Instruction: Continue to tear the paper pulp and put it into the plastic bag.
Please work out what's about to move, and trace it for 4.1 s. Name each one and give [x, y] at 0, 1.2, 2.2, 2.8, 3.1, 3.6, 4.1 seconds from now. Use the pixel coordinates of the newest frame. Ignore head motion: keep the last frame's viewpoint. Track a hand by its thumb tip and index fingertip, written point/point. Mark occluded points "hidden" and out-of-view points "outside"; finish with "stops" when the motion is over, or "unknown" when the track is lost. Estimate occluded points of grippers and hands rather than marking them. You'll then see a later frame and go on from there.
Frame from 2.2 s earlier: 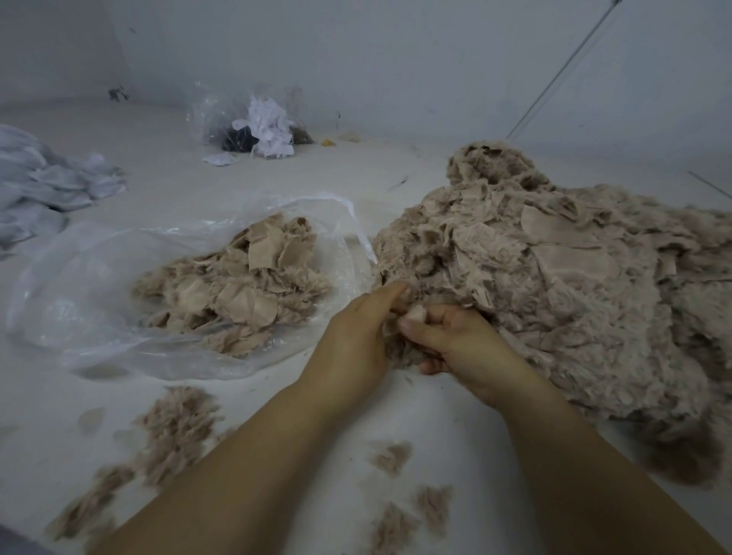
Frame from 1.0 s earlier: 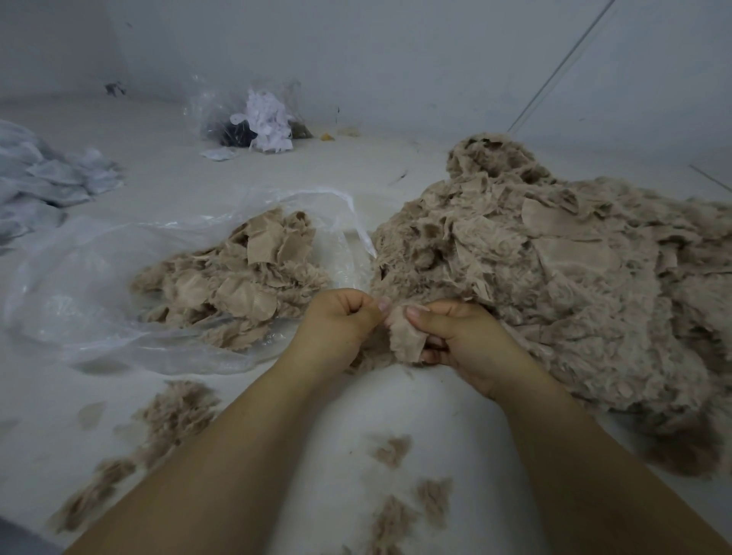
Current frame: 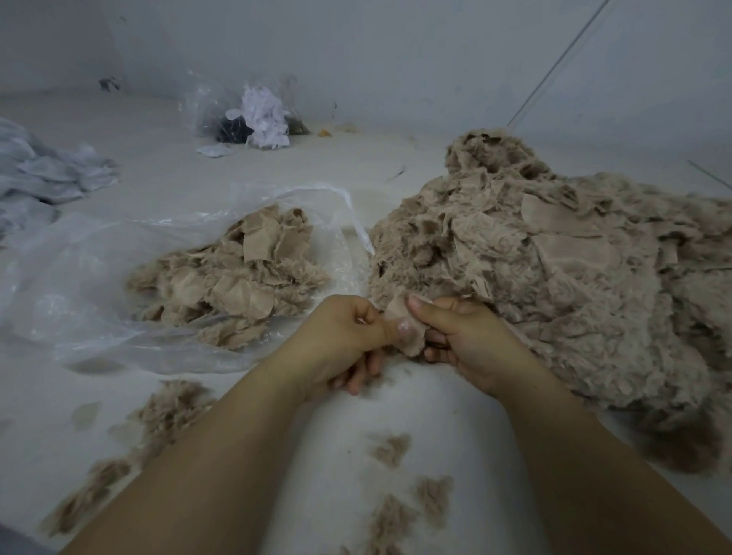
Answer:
flat beige paper pulp piece: [405, 325] [390, 314] [264, 244] stops
ragged beige paper pulp clump: hidden [380, 357] [385, 332] [363, 310] hidden hidden hidden
left hand: [415, 324]/[389, 340] [378, 297]/[373, 329] [387, 311]/[374, 325] [366, 290]/[367, 305] [384, 304]/[396, 326] [464, 429]/[437, 463] [393, 308]/[377, 322]
right hand: [405, 297]/[397, 321] [397, 313]/[399, 331] [401, 316]/[387, 320] [390, 326]/[388, 332] [392, 306]/[388, 326] [401, 318]/[406, 328] [402, 320]/[410, 330]

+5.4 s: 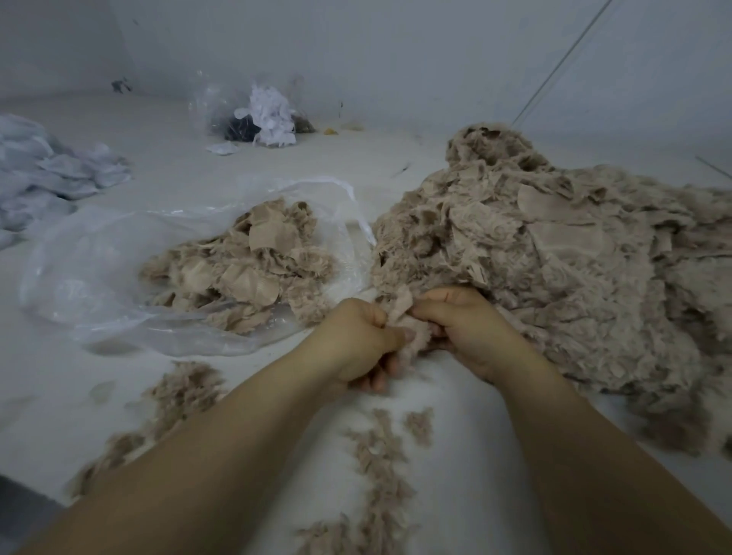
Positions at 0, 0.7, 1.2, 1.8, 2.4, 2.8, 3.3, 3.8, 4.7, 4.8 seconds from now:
crumpled beige paper pulp strip: [406, 323] [405, 324] [392, 310] [394, 324] hidden hidden hidden hidden hidden hidden
small beige paper pulp clump: hidden hidden hidden hidden [398, 328] [390, 315] [392, 316] [368, 272] hidden hidden
left hand: [413, 330]/[396, 352] [423, 348]/[383, 354] [381, 305]/[382, 323] [397, 305]/[387, 334] [400, 309]/[371, 331] [376, 292]/[377, 301] [383, 297]/[375, 289] [357, 276]/[358, 255] [370, 282]/[369, 307] [351, 273]/[353, 304]
right hand: [402, 305]/[402, 328] [400, 310]/[431, 326] [394, 311]/[419, 329] [398, 303]/[394, 323] [411, 287]/[400, 309] [402, 297]/[401, 317] [402, 317]/[398, 331] [400, 314]/[392, 320] [390, 317]/[395, 325] [401, 307]/[400, 322]

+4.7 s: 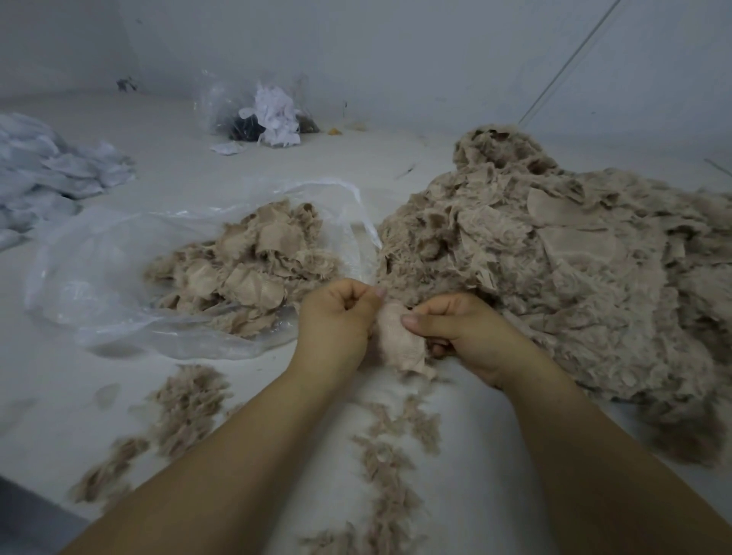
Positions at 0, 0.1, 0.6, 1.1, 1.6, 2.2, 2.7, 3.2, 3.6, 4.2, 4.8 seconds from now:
flat beige paper pulp piece: [401, 339] [404, 328] [409, 301] [409, 302] [399, 307] [314, 238] [214, 261] stops
ragged beige paper pulp clump: hidden hidden hidden hidden hidden [399, 329] [403, 332] [401, 328] [386, 309] [383, 306] [326, 270]
left hand: [376, 286]/[376, 312] [357, 277]/[359, 308] [413, 298]/[390, 337] [417, 418]/[411, 399] [370, 320]/[379, 340] [341, 261]/[348, 274] [394, 318]/[378, 325] [389, 310]/[395, 303] [353, 293]/[365, 286] [356, 290]/[356, 297] [326, 278]/[321, 276]
right hand: [397, 321]/[402, 330] [408, 312]/[406, 327] [408, 302]/[414, 322] [408, 298]/[423, 320] [408, 302]/[417, 320] [422, 285]/[414, 315] [418, 289]/[394, 299] [405, 305]/[392, 328] [405, 309]/[396, 315] [401, 314]/[395, 322] [409, 318]/[408, 329]

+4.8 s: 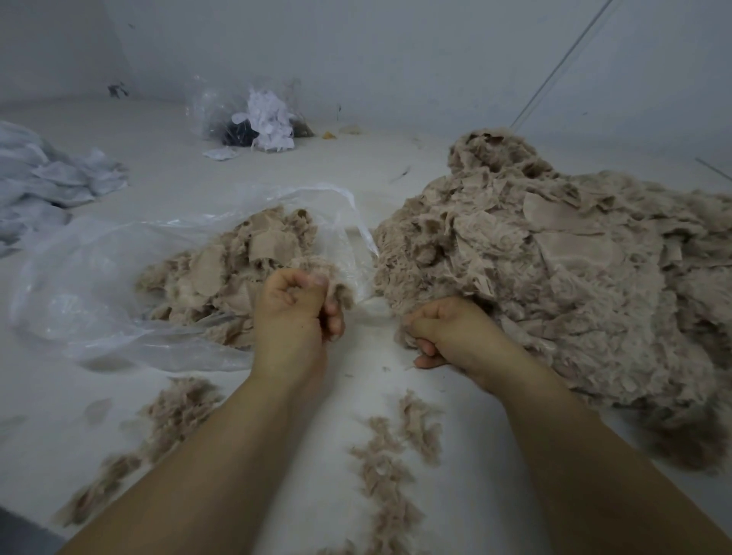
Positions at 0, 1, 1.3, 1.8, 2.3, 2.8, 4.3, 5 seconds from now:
rounded beige paper pulp flake: hidden [395, 351] [400, 354] [409, 340] [399, 337] [320, 253] [240, 246] [240, 246]
left hand: [322, 286]/[317, 284] [378, 303]/[385, 321] [378, 300]/[383, 321] [410, 342]/[387, 367] [368, 290]/[374, 326] [329, 254]/[341, 275] [390, 304]/[392, 321] [383, 310]/[369, 296]
right hand: [406, 325]/[406, 336] [394, 337]/[403, 347] [390, 324]/[407, 346] [404, 311]/[427, 340] [404, 305]/[430, 340] [400, 317]/[404, 335] [407, 294]/[394, 325] [394, 317]/[392, 322]

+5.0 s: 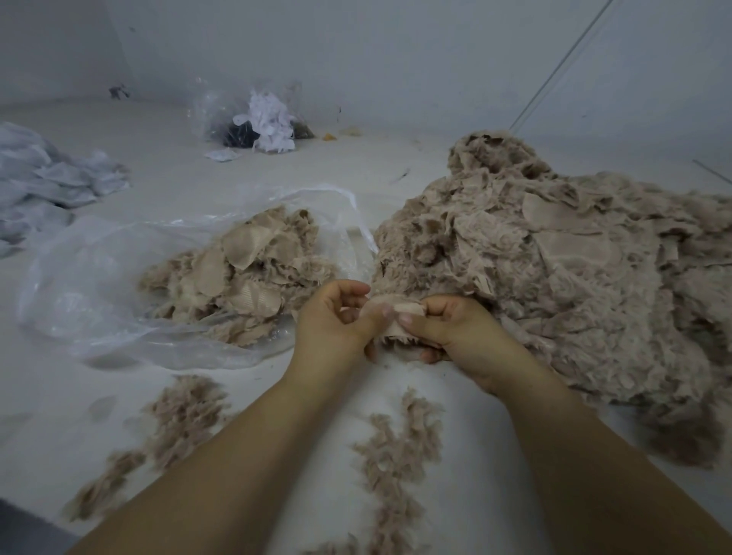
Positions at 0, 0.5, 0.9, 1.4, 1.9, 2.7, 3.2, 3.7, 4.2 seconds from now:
round beige paper pulp flake: hidden hidden hidden hidden hidden [400, 331] [395, 322] [389, 324] [407, 422]
left hand: [384, 309]/[370, 294] [379, 295]/[377, 318] [343, 311]/[347, 304] [386, 334]/[371, 350] [385, 313]/[372, 307] [381, 317]/[378, 327] [381, 310]/[381, 319] [358, 289]/[369, 312] [407, 369]/[395, 390]
right hand: [395, 316]/[393, 321] [399, 316]/[398, 327] [403, 314]/[411, 328] [409, 298]/[401, 322] [420, 289]/[391, 310] [419, 291]/[393, 309] [401, 311]/[404, 326] [402, 318]/[410, 332] [408, 308]/[402, 321]

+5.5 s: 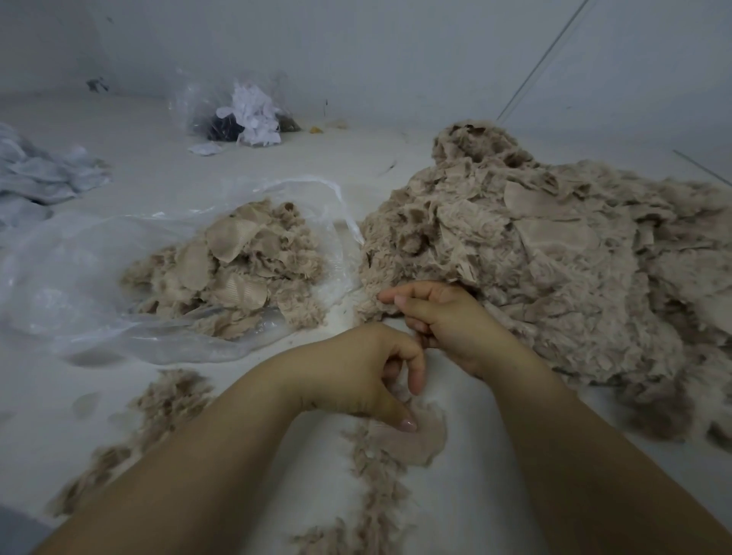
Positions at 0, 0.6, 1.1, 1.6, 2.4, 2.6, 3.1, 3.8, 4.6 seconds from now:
round beige paper pulp flake: [409, 433] [413, 360] [402, 342] [409, 333] [405, 331] [406, 333] hidden hidden hidden
small beige paper pulp scrap: hidden hidden hidden hidden hidden hidden [385, 300] [380, 295] [366, 296]
left hand: [414, 429]/[414, 394] [407, 339]/[406, 347] [396, 332]/[393, 340] [386, 328]/[382, 328] [410, 338]/[395, 355] [404, 335]/[392, 354] [387, 308]/[367, 300] [354, 266]/[357, 298] [369, 288]/[366, 294]
right hand: [396, 297]/[379, 297] [389, 283]/[389, 321] [385, 304]/[389, 322] [398, 295]/[395, 320] [397, 291]/[391, 315] [395, 291]/[390, 314] [402, 288]/[383, 294] [396, 291]/[386, 302] [392, 302]/[378, 291]

